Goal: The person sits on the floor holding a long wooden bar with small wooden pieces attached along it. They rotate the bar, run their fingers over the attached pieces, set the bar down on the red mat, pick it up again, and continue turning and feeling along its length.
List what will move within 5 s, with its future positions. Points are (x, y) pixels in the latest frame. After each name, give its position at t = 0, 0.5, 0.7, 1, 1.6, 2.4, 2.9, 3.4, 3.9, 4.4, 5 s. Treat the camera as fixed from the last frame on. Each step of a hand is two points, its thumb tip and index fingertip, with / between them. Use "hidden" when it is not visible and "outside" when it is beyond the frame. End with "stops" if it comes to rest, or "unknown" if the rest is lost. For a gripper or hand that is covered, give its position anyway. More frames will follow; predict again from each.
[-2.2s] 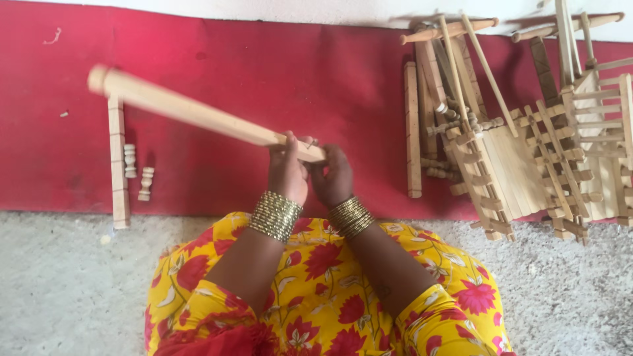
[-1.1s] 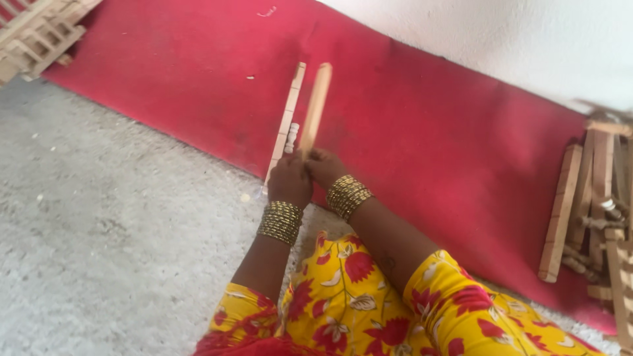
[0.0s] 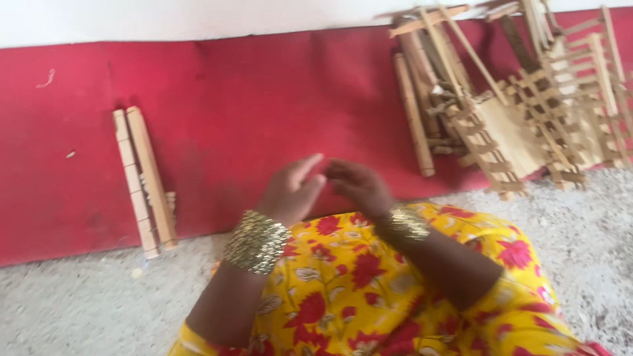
long square wooden bar: (413, 115) (413, 115) (416, 109) (408, 115) (347, 133) (325, 128) (339, 137) (368, 148) (377, 166) (369, 150) (360, 150)
small piece of sandpaper: hidden hidden hidden hidden (368, 152) (338, 168) hidden hidden hidden (357, 147) hidden
left hand: (319, 177)/(316, 155) (408, 154)/(407, 150) (408, 142)/(404, 138) (408, 141)/(405, 141) (347, 164)/(345, 163) (321, 153)/(330, 149) (327, 156)/(337, 164) (349, 170)/(359, 172) (359, 177)/(370, 186) (344, 163)/(353, 162) (315, 151)/(342, 151)
right hand: (337, 180)/(332, 161) (421, 145)/(417, 144) (408, 145)/(408, 146) (400, 156)/(401, 153) (371, 153)/(363, 151) (351, 172)/(341, 169) (352, 174)/(343, 172) (377, 145)/(368, 143) (385, 139)/(376, 134) (370, 151)/(359, 148) (373, 142)/(364, 140)

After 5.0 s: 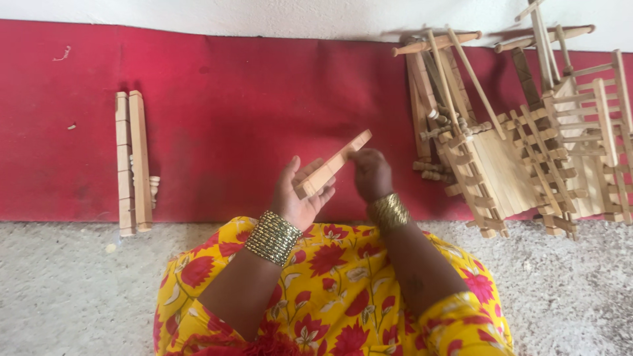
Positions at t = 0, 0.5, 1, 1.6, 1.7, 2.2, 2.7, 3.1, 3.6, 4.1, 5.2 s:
long square wooden bar: (334, 163) (332, 163) (329, 152) (327, 155) stops
left hand: (294, 158)/(323, 161) (288, 160)/(319, 163) (307, 166)/(318, 155) (307, 170)/(310, 147) (307, 170)/(310, 149) (299, 162)/(309, 151) (297, 161)/(308, 152) (287, 158)/(300, 152) (294, 156)/(309, 149) stops
right hand: (357, 157)/(348, 153) (350, 165)/(338, 162) (339, 166)/(329, 160) (334, 166)/(326, 160) (343, 159)/(336, 155) (325, 172)/(319, 166) (345, 155)/(338, 159) (353, 153)/(348, 150) (326, 170)/(320, 162) (342, 155)/(340, 150) (342, 161)/(332, 157)

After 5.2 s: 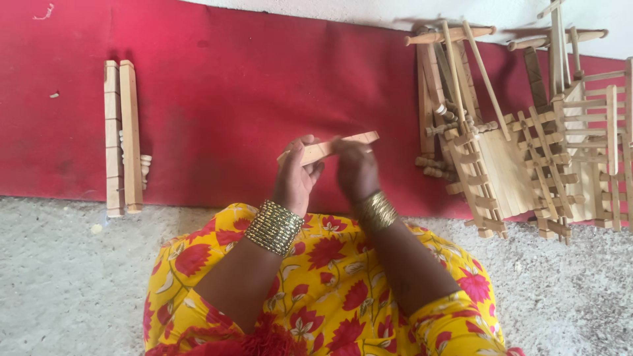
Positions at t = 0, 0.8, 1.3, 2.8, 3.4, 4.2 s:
long square wooden bar: (329, 148) (330, 148) (331, 146) (320, 147) (314, 151) (303, 147)
left hand: (298, 145)/(310, 141) (303, 145)/(311, 139) (314, 161)/(315, 139) (293, 144)/(299, 139) (294, 149)/(284, 134) (282, 138)/(294, 137)
right hand: (345, 152)/(335, 146) (360, 139)/(352, 130) (359, 135)/(351, 129) (331, 158)/(319, 151) (334, 156)/(324, 149) (365, 138)/(367, 120)

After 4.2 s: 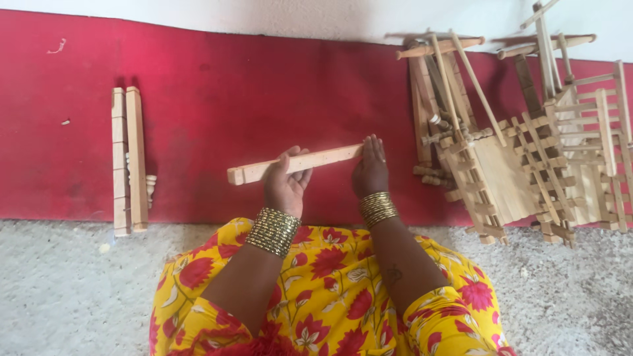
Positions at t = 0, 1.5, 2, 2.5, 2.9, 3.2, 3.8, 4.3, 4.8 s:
long square wooden bar: (304, 161) (312, 162) (320, 164) (309, 164) (304, 162) (290, 162) (282, 162) (279, 164) (276, 164)
small piece of sandpaper: hidden hidden hidden hidden hidden hidden (344, 145) (330, 146) (335, 149)
left hand: (283, 154)/(295, 152) (288, 155)/(296, 155) (295, 156)/(303, 156) (281, 157)/(291, 158) (273, 155)/(284, 156) (259, 153)/(277, 153) (275, 143)/(284, 141) (287, 147)/(285, 148) (285, 147)/(282, 146)
right hand: (365, 150)/(366, 132) (319, 182)/(316, 161) (350, 178)/(351, 154) (373, 156)/(377, 135) (358, 161)/(362, 140) (357, 154)/(358, 144) (338, 168)/(338, 156) (342, 169)/(339, 158) (341, 151)/(335, 148)

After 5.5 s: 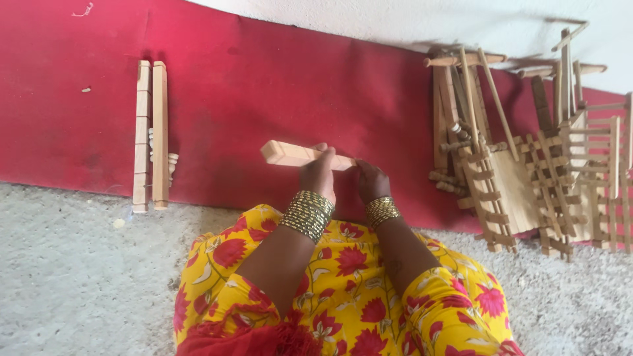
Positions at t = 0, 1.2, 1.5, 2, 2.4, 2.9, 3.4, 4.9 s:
long square wooden bar: (312, 158) (330, 169) (322, 172) (312, 171) (312, 171) (312, 166) (318, 167) (306, 165)
left hand: (329, 150)/(325, 146) (342, 162)/(345, 155) (328, 160)/(337, 158) (317, 158)/(326, 155) (319, 158)/(328, 158) (320, 153)/(328, 154) (337, 160)/(332, 155) (331, 158)/(331, 156)
right hand: (358, 161)/(353, 154) (391, 164)/(386, 157) (390, 160)/(384, 155) (380, 157)/(375, 153) (376, 157)/(372, 155) (382, 155)/(378, 153) (371, 160)/(364, 158) (350, 165)/(344, 163)

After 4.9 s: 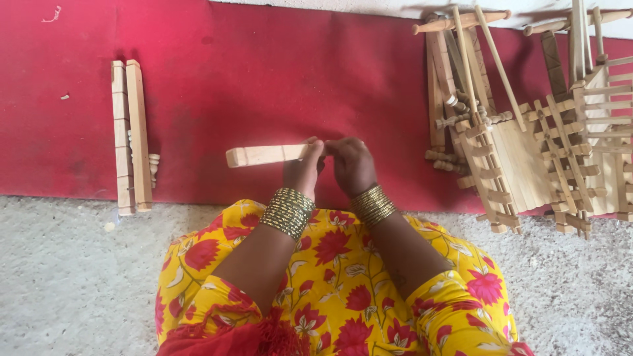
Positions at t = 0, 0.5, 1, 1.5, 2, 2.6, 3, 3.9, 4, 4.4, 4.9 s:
long square wooden bar: (294, 152) (301, 155) (302, 149) (296, 149) (264, 122) (276, 108) (319, 121) (319, 130) (339, 139) (299, 123) (319, 122)
left hand: (319, 143)/(320, 141) (321, 154)/(318, 141) (321, 155)/(317, 136) (309, 146)/(308, 137) (271, 122)/(279, 117) (276, 121)/(293, 121) (317, 128)/(330, 138) (309, 136)/(325, 148) (328, 147)/(341, 158) (299, 136)/(303, 140) (309, 128)/(327, 146)
right hand: (340, 149)/(334, 147) (331, 149)/(327, 145) (333, 152)/(328, 142) (339, 151)/(341, 130) (338, 143)/(346, 128) (325, 172)/(320, 161) (337, 153)/(335, 147) (338, 158)/(328, 152) (347, 145)/(339, 140) (318, 178)/(310, 176) (339, 149)/(331, 147)

